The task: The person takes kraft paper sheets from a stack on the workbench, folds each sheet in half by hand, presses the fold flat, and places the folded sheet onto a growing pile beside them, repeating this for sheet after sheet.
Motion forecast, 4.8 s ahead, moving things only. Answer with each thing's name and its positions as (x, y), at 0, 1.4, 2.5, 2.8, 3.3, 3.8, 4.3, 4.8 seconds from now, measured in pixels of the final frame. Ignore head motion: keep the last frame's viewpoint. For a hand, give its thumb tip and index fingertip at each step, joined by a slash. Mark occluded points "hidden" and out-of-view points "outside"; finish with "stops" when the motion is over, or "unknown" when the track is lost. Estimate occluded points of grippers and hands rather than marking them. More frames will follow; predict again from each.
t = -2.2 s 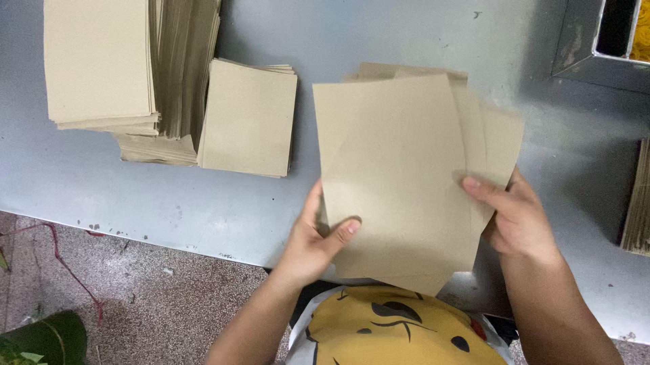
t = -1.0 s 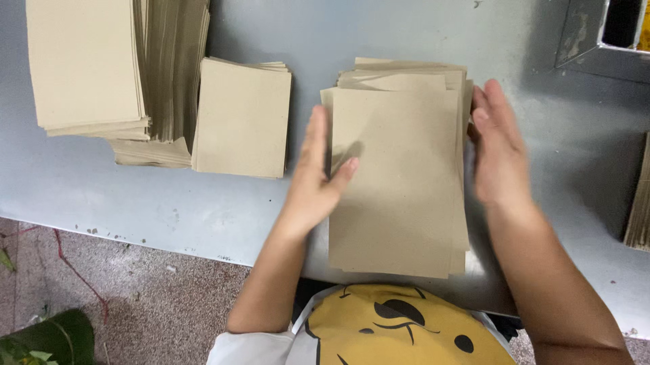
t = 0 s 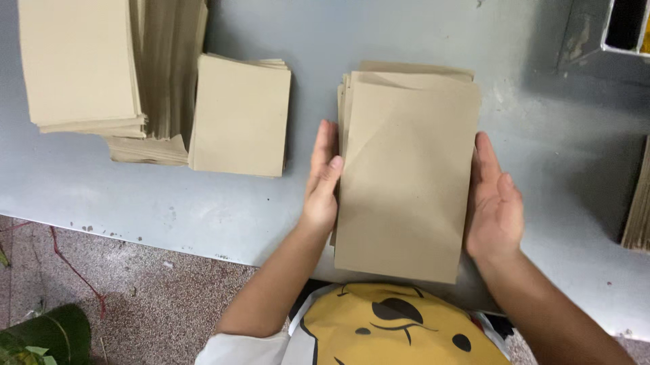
stack of flat kraft paper sheets: (406, 174) (401, 172) (396, 173) (397, 175) (402, 176) (401, 181) (416, 183) (403, 187)
kraft paper sheet: hidden hidden hidden hidden (416, 155) (432, 155) (456, 146) (430, 135)
left hand: (337, 159)/(325, 125) (389, 278)/(399, 202) (347, 183)/(331, 134) (351, 187)/(331, 133) (353, 175)/(332, 132) (351, 178)/(326, 134) (367, 182)/(342, 126) (356, 173)/(345, 131)
right hand: (509, 180)/(477, 138) (402, 103)/(399, 75) (434, 163)/(467, 120) (492, 103)/(498, 78) (488, 66)/(489, 67) (518, 85)/(520, 84) (567, 80)/(561, 81) (482, 120)/(478, 114)

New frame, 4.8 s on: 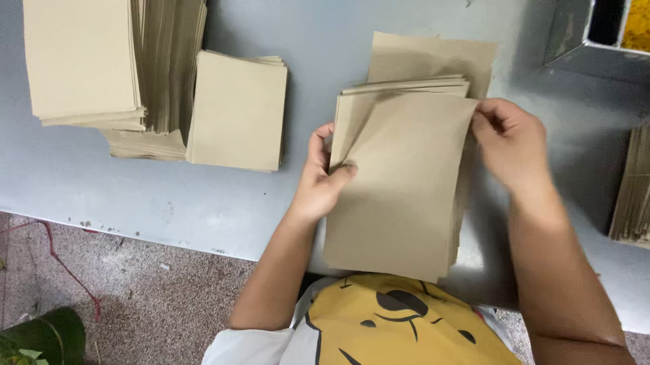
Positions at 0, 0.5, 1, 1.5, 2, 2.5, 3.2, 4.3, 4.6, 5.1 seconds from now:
stack of flat kraft paper sheets: (398, 182) (397, 160) (406, 168) (412, 170) (402, 167) (388, 169) (380, 186) (378, 172) (377, 177) (375, 182)
kraft paper sheet: (425, 132) (578, 113) (431, 164) (412, 178) (399, 179) (387, 180) (380, 198) (379, 181) (377, 185) (377, 186)
left hand: (352, 169)/(341, 128) (352, 150)/(337, 95) (354, 130)/(339, 96) (360, 154)/(340, 103) (361, 146)/(342, 97) (347, 156)/(324, 106) (336, 180)/(309, 129) (331, 161)/(314, 124) (336, 172)/(314, 128) (334, 170)/(310, 132)
right hand: (474, 117)/(470, 111) (626, 103)/(646, 76) (492, 147)/(517, 115) (488, 159)/(486, 129) (458, 171)/(470, 127) (437, 176)/(453, 128) (433, 188)/(440, 144) (451, 160)/(442, 124) (444, 170)/(439, 127) (420, 181)/(438, 131)

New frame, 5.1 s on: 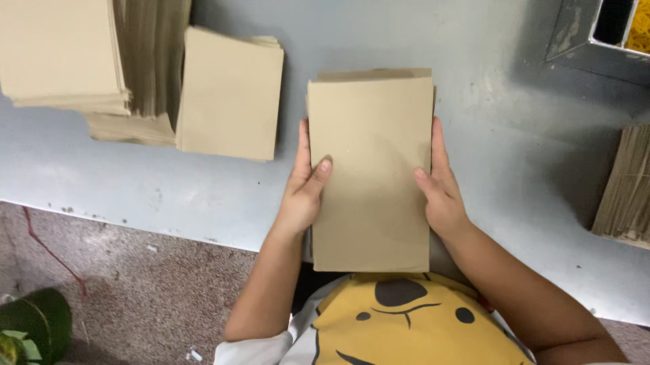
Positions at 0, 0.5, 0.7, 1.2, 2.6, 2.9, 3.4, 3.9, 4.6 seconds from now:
kraft paper sheet: (371, 176) (375, 180) (375, 177) (383, 170) (387, 157) (401, 181) (381, 191) (397, 198) (383, 202)
left hand: (328, 159)/(304, 119) (359, 260)/(358, 244) (349, 276)/(370, 251) (344, 263)/(341, 249) (345, 229)/(334, 220) (338, 229)/(280, 142) (369, 210)/(362, 171) (364, 213)/(363, 174) (355, 198)/(358, 184)
right hand: (414, 173)/(434, 122) (412, 278)/(410, 248) (416, 286)/(406, 248) (415, 273)/(411, 246) (395, 255)/(400, 226) (432, 221)/(429, 206) (420, 198)/(453, 146) (414, 192)/(410, 179) (457, 178)/(491, 113)

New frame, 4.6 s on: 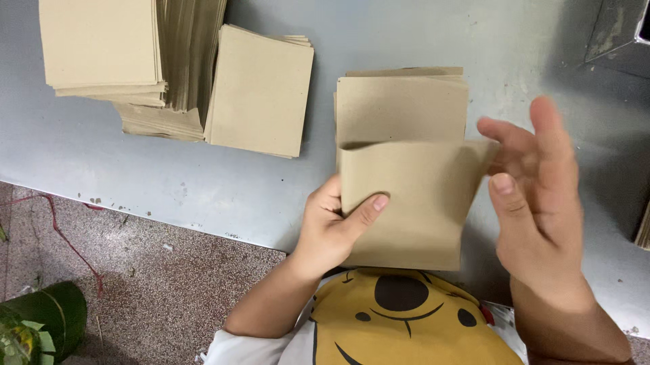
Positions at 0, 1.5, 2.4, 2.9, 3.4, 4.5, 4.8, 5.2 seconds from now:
kraft paper sheet: (408, 203) (410, 191) (441, 267) (513, 179) (309, 116) (257, 92) stops
left hand: (379, 198)/(381, 184) (370, 193)/(364, 180) (427, 273)/(429, 254) (382, 259)/(386, 255) (255, 128)/(248, 136) (356, 268)/(359, 252) (359, 260)/(368, 244) (362, 244)/(367, 236)
right hand: (490, 178)/(529, 110) (452, 208)/(470, 158) (449, 237)/(462, 227) (508, 153)/(544, 145) (455, 189)/(479, 176) (407, 266)/(403, 239) (404, 271)/(403, 242) (409, 260)/(410, 240)

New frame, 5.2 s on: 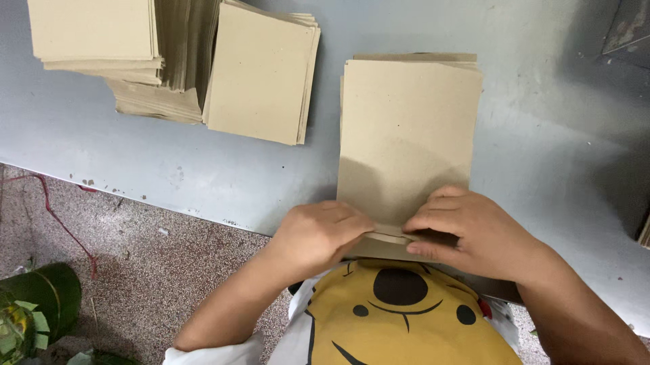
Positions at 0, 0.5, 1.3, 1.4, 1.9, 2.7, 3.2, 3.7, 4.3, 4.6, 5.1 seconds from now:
kraft paper sheet: (407, 156) (407, 161) (429, 194) (437, 216) (426, 196) (457, 239) (260, 67) stops
kraft paper sheet: hidden hidden (407, 163) (407, 163) (407, 163) (407, 163) (407, 163) (399, 164) (392, 160) (394, 158) (397, 154)
left hand: (362, 235)/(368, 227) (349, 217)/(357, 202) (406, 225)/(384, 164) (406, 233)/(400, 195) (398, 205)/(404, 181) (380, 252)/(380, 246) (230, 103)/(193, 75) (371, 270)/(369, 251) (356, 264)/(354, 245) (348, 266)/(357, 253) (350, 263)/(358, 248)
right hand: (409, 252)/(410, 232) (410, 271)/(407, 223) (467, 204)/(477, 180) (467, 217)/(473, 186) (459, 190)/(446, 182) (509, 173)/(520, 183) (399, 271)/(401, 234) (401, 267)/(400, 234) (404, 262)/(411, 257) (409, 241)/(411, 233) (410, 268)/(410, 249)

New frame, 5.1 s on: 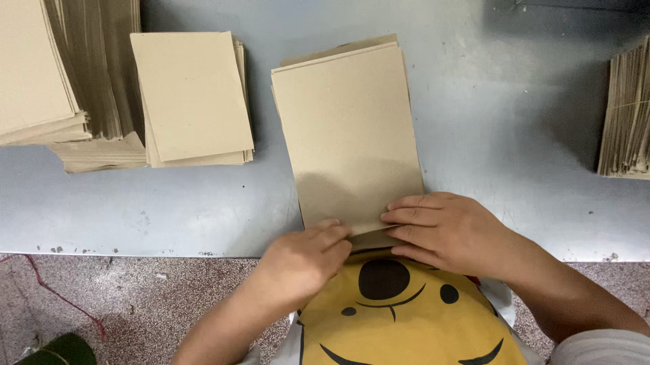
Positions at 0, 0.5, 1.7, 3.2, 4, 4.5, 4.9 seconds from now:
kraft paper sheet: (350, 146) (351, 145) (370, 195) (183, 94) (200, 100) (232, 77) (229, 67)
small pile of folded kraft sheets: (196, 101) (196, 101) (196, 101) (196, 101) (204, 108) (235, 82) (234, 73)
left hand: (336, 263)/(341, 246) (334, 255)/(343, 237) (350, 203)/(354, 184) (165, 138)/(143, 119) (185, 125)/(141, 112) (220, 96)/(191, 62) (215, 76)/(154, 49)
right hand: (395, 253)/(392, 234) (401, 256)/(399, 234) (401, 188)/(396, 153) (378, 258)/(371, 222) (370, 246)/(355, 203) (376, 264)/(342, 208) (373, 255)/(354, 200)

